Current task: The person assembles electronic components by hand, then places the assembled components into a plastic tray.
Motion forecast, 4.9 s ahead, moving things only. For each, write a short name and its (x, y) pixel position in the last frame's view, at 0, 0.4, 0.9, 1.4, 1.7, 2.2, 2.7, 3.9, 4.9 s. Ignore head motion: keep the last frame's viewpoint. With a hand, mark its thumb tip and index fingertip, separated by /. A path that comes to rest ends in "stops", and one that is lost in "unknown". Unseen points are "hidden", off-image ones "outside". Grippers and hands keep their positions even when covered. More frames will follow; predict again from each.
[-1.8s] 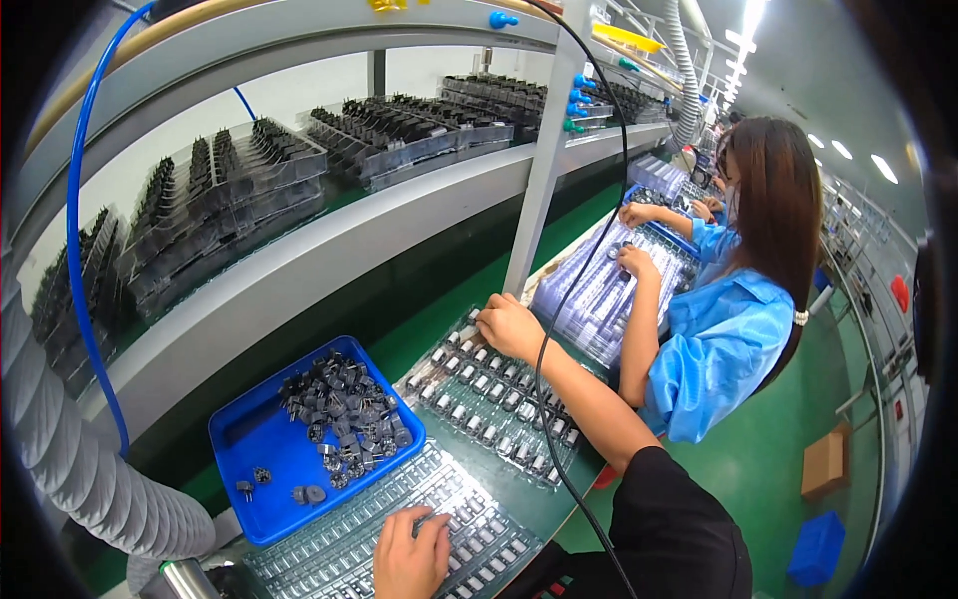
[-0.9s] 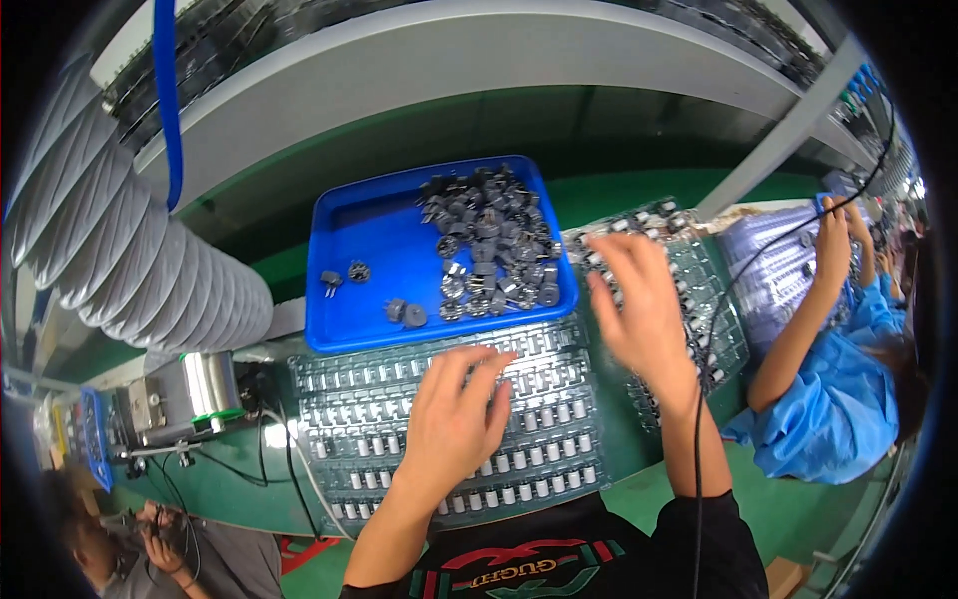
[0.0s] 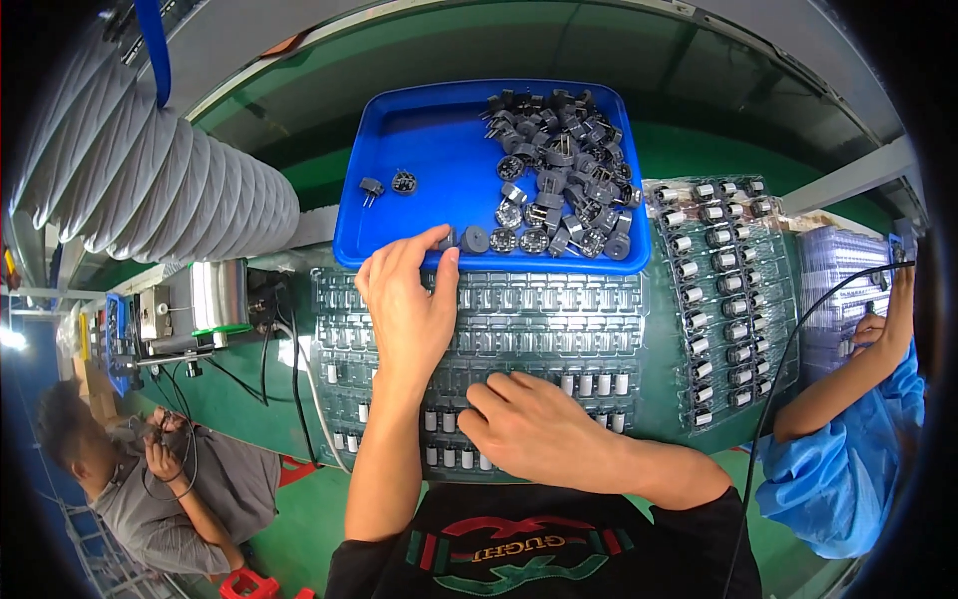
gray round pronged cap: (448, 240) (445, 235) (439, 256) (498, 295) (516, 318) (527, 339) (527, 342) (526, 339) (528, 325)
white cylindrical component: hidden hidden (504, 345) (545, 351) (548, 357) (543, 361) (537, 365) (536, 362) (524, 345)
left hand: (451, 255)/(442, 231) (455, 237)/(435, 225) (463, 277)/(428, 229) (468, 317)/(484, 250) (485, 342)/(511, 277) (508, 352)/(535, 302) (518, 356)/(535, 304) (510, 359)/(529, 302) (510, 349)/(522, 295)
right hand: (494, 430)/(498, 427) (488, 435)/(479, 423) (506, 364)/(499, 328) (532, 365)/(564, 326) (530, 372)/(565, 334) unknown

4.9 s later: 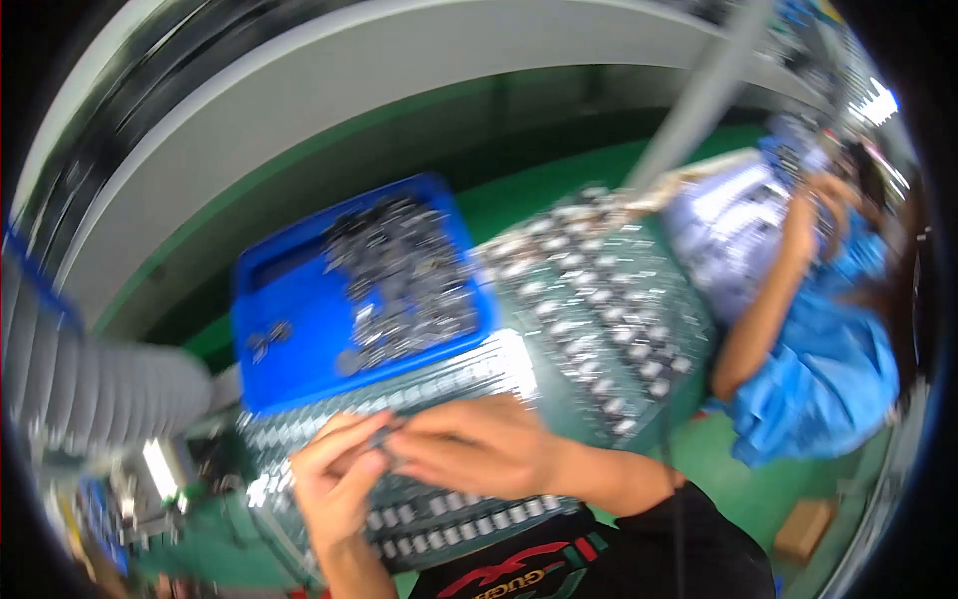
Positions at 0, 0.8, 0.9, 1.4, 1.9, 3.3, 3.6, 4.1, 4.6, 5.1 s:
gray round pronged cap: (388, 436) (408, 472) (426, 476) (578, 292) (606, 226) hidden hidden (596, 233) stops
white cylindrical component: (392, 452) hidden hidden hidden hidden hidden hidden (600, 230) stops
gray round pronged cap: (280, 332) (280, 332) (280, 332) (280, 332) (280, 332) (280, 332) (280, 332) (280, 332) (320, 404) (370, 438)
white cylindrical component: hidden hidden hidden hidden hidden hidden hidden hidden (379, 442) (398, 437)
left hand: (385, 458)/(378, 413) (380, 448)/(387, 426) (399, 459)/(405, 437) (462, 520)/(467, 502) (328, 526)/(322, 515) (323, 520)/(304, 500) (312, 527)/(300, 515) (253, 366)/(250, 337) (344, 415)/(322, 380) (380, 462)/(354, 412)
right hand: (414, 459)/(404, 438) (434, 491)/(427, 479) (447, 491)/(444, 479) (588, 288)/(588, 286) (611, 218)/(614, 219) (337, 396)/(318, 366) (340, 483)/(327, 464) (358, 505)/(356, 501) (394, 460)/(368, 446) (399, 459)/(388, 415)

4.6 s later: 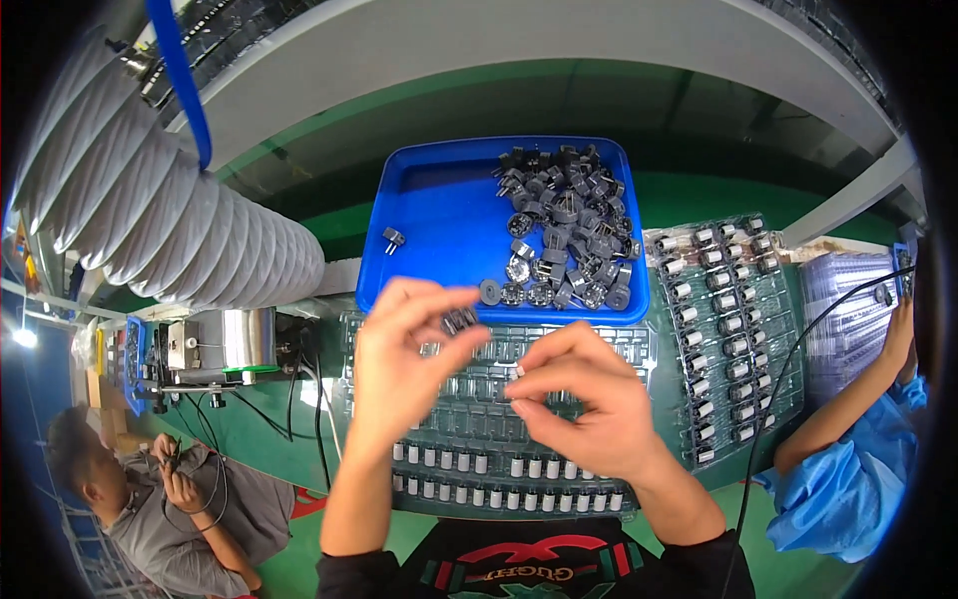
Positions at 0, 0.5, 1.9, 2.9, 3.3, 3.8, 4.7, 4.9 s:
gray round pronged cap: (458, 319) (505, 372) (505, 401) (507, 416) (508, 415) (508, 402) (509, 414) (507, 411)
white cylindrical component: (518, 380) (540, 381) (516, 417) (515, 435) (516, 434) (517, 417) (519, 428) (519, 425)
left hand: (477, 339)/(470, 294) (502, 401)/(500, 340) (493, 418)/(495, 379) (489, 437)/(494, 395) (497, 433)/(498, 392) (496, 421)/(496, 382) (500, 438)/(499, 394) (503, 436)/(498, 392)
right hand: (521, 405)/(510, 380) (527, 405)/(544, 356) (528, 415)/(534, 391) (515, 437)/(531, 415) (517, 433)/(532, 409) (529, 418)/(535, 395) (526, 428)/(531, 399) (523, 427)/(532, 396)

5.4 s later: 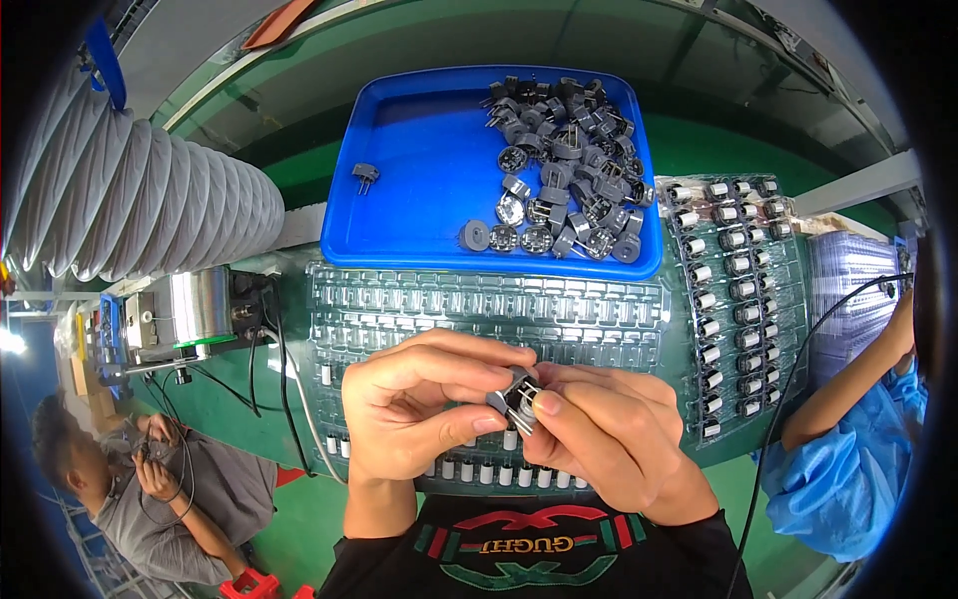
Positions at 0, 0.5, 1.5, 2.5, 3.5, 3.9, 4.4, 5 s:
gray round pronged cap: (513, 394) (512, 404) (515, 386) (512, 403) (506, 402) (526, 367) (543, 348) (595, 361)
white cylindrical component: (525, 415) (523, 425) (526, 404) (519, 420) (518, 423) (524, 379) (540, 358) (575, 341)
left hand: (500, 424)/(498, 375) (494, 436)/(490, 379) (504, 415)/(500, 362) (500, 427)/(492, 373) (498, 440)/(494, 368) (509, 394)/(494, 310) (480, 367)/(473, 295) (499, 387)/(486, 292)
right hand: (527, 422)/(539, 392) (526, 429)/(533, 398) (528, 406)/(543, 371) (525, 424)/(527, 391) (516, 424)/(532, 393) (511, 388)/(521, 339) (507, 364)/(521, 305) (545, 350)/(577, 316)

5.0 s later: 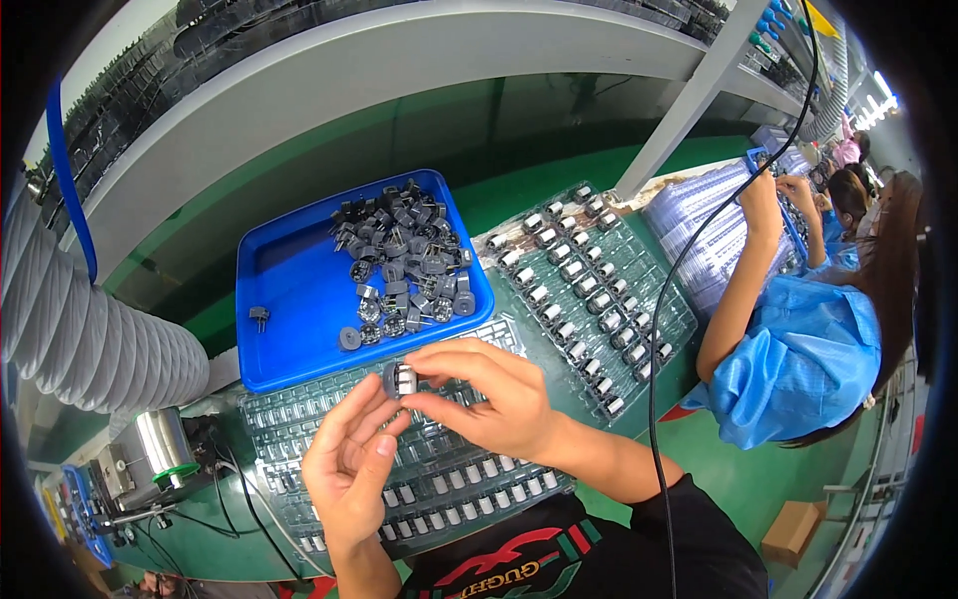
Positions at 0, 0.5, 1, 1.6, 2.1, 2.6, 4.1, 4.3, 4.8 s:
gray round pronged cap: (392, 380) (431, 385) (421, 386) (624, 232) stops
white cylindrical component: (407, 380) (450, 391) (438, 386) hidden hidden (627, 229) stops
left hand: (391, 437)/(360, 376) (421, 442)/(413, 395) (423, 450)/(407, 394) (349, 525)/(332, 493) (318, 494)/(307, 470) (312, 485)/(299, 464) (305, 480)/(295, 452) stops
right hand: (412, 400)/(419, 368) (442, 411)/(451, 398) (434, 410)/(439, 386) (618, 236)/(627, 225) (619, 236)/(624, 227) (388, 343)/(375, 321) (616, 410)/(625, 387) (606, 409)/(618, 384) (618, 414)/(624, 394)

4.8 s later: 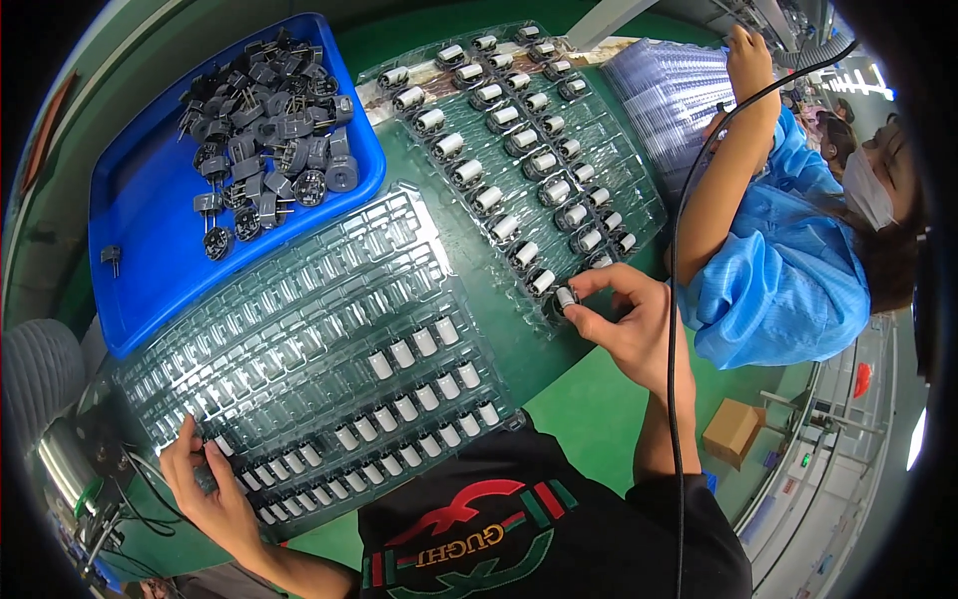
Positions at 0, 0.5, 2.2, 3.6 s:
right hand: (575, 314)/(581, 286) (592, 299)/(575, 278) (559, 312)/(573, 279) (576, 332)/(561, 314)

